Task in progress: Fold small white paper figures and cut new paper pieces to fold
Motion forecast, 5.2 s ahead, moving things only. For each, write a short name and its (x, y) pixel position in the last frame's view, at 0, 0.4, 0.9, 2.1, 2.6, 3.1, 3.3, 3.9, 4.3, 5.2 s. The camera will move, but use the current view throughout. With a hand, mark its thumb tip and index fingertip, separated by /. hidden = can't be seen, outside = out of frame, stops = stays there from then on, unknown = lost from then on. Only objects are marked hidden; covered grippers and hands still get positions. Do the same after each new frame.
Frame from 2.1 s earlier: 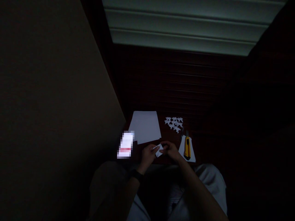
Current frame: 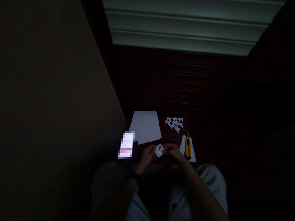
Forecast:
left hand: (156, 147)/(158, 148) (161, 153)/(159, 148) (160, 152)/(160, 149) (159, 149)/(159, 143) (159, 149)/(159, 148) (155, 146)/(156, 146) (157, 147)/(157, 148) (159, 151)/(159, 148) stops

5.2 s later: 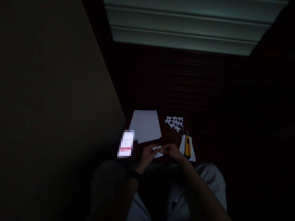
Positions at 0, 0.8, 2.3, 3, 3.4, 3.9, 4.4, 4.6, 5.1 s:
left hand: (159, 148)/(159, 146) (159, 148)/(159, 145) (159, 150)/(160, 146) (161, 150)/(160, 146) (160, 151)/(160, 146) (160, 152)/(159, 145) (160, 152)/(160, 146) (160, 152)/(160, 146) (162, 154)/(161, 147)
right hand: (162, 152)/(161, 151) (163, 147)/(162, 148) (163, 147)/(163, 147) (162, 147)/(162, 146) (161, 149)/(162, 147) (162, 149)/(162, 147) stops

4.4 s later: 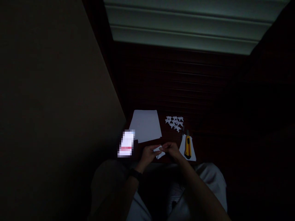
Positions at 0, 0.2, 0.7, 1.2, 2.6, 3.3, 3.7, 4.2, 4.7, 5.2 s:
small folded white paper: (159, 152) (160, 152) (160, 155) stops
left hand: (161, 151)/(161, 145) (160, 152)/(161, 146) (162, 154)/(161, 147) (162, 155)/(161, 146) (164, 157)/(162, 147) (164, 156)/(163, 147) (163, 156)/(162, 145) (161, 151)/(161, 146) (160, 148)/(159, 151) (160, 149)/(159, 151)
right hand: (162, 149)/(162, 148) (162, 149)/(162, 148) (161, 150)/(163, 149) (161, 151)/(163, 150) (161, 151)/(161, 151) (161, 151)/(161, 151) (162, 151)/(161, 152) (162, 149)/(162, 150) (161, 151)/(162, 152) (161, 154)/(162, 154)

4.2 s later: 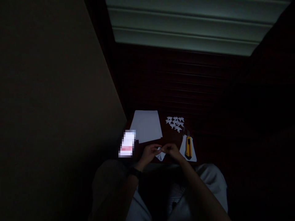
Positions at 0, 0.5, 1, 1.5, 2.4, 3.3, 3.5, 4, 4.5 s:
small folded white paper: (160, 155) (160, 157) (161, 157) (160, 158) (161, 158) (161, 152) (158, 145) (159, 146) (161, 148)
left hand: (161, 151)/(161, 147) (160, 149)/(160, 151) (160, 149)/(160, 151) (160, 150)/(160, 152) (161, 151)/(162, 151) (160, 145)/(160, 147) (155, 142)/(154, 144) (156, 145)/(156, 145) (158, 145)/(158, 146)
right hand: (162, 150)/(162, 151) (162, 152)/(162, 152) (161, 154)/(162, 154) (161, 155)/(162, 154) (161, 156)/(162, 155) (162, 149)/(161, 150) (163, 144)/(164, 139) (163, 146)/(161, 144) (163, 151)/(161, 147)

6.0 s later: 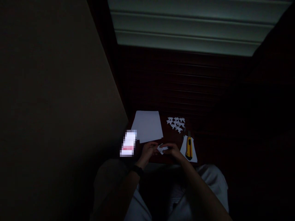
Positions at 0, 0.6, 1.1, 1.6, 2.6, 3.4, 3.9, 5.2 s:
left hand: (158, 145)/(158, 144) (160, 147)/(160, 145) (161, 148)/(160, 146) (160, 147)/(160, 148) (159, 147)/(160, 147) (160, 148)/(158, 149) (161, 149)/(159, 146) (162, 151)/(160, 147)
right hand: (165, 152)/(162, 147) (163, 152)/(161, 149) (163, 155)/(160, 153) (164, 152)/(161, 148) stops

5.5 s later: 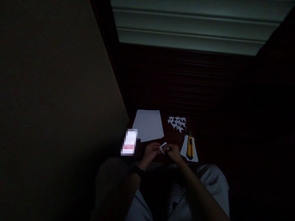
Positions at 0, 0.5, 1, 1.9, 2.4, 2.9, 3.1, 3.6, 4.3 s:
small folded white paper: (164, 148) (165, 148) (165, 148) (165, 147) (166, 147) (166, 147) (166, 146) (164, 150) (165, 155)
left hand: (163, 150)/(161, 146) (162, 146)/(162, 147) (162, 147)/(162, 147) (162, 148)/(162, 148) (162, 147)/(162, 147) (162, 147)/(162, 147) (162, 147)/(162, 149) (160, 147)/(160, 151) (161, 151)/(161, 154)
right hand: (165, 149)/(162, 148) (164, 149)/(162, 148) (165, 149)/(164, 147) (165, 150)/(166, 143) (165, 150)/(165, 143) (164, 150)/(165, 142) (165, 149)/(165, 142) (167, 148)/(166, 139) (163, 156)/(159, 150)

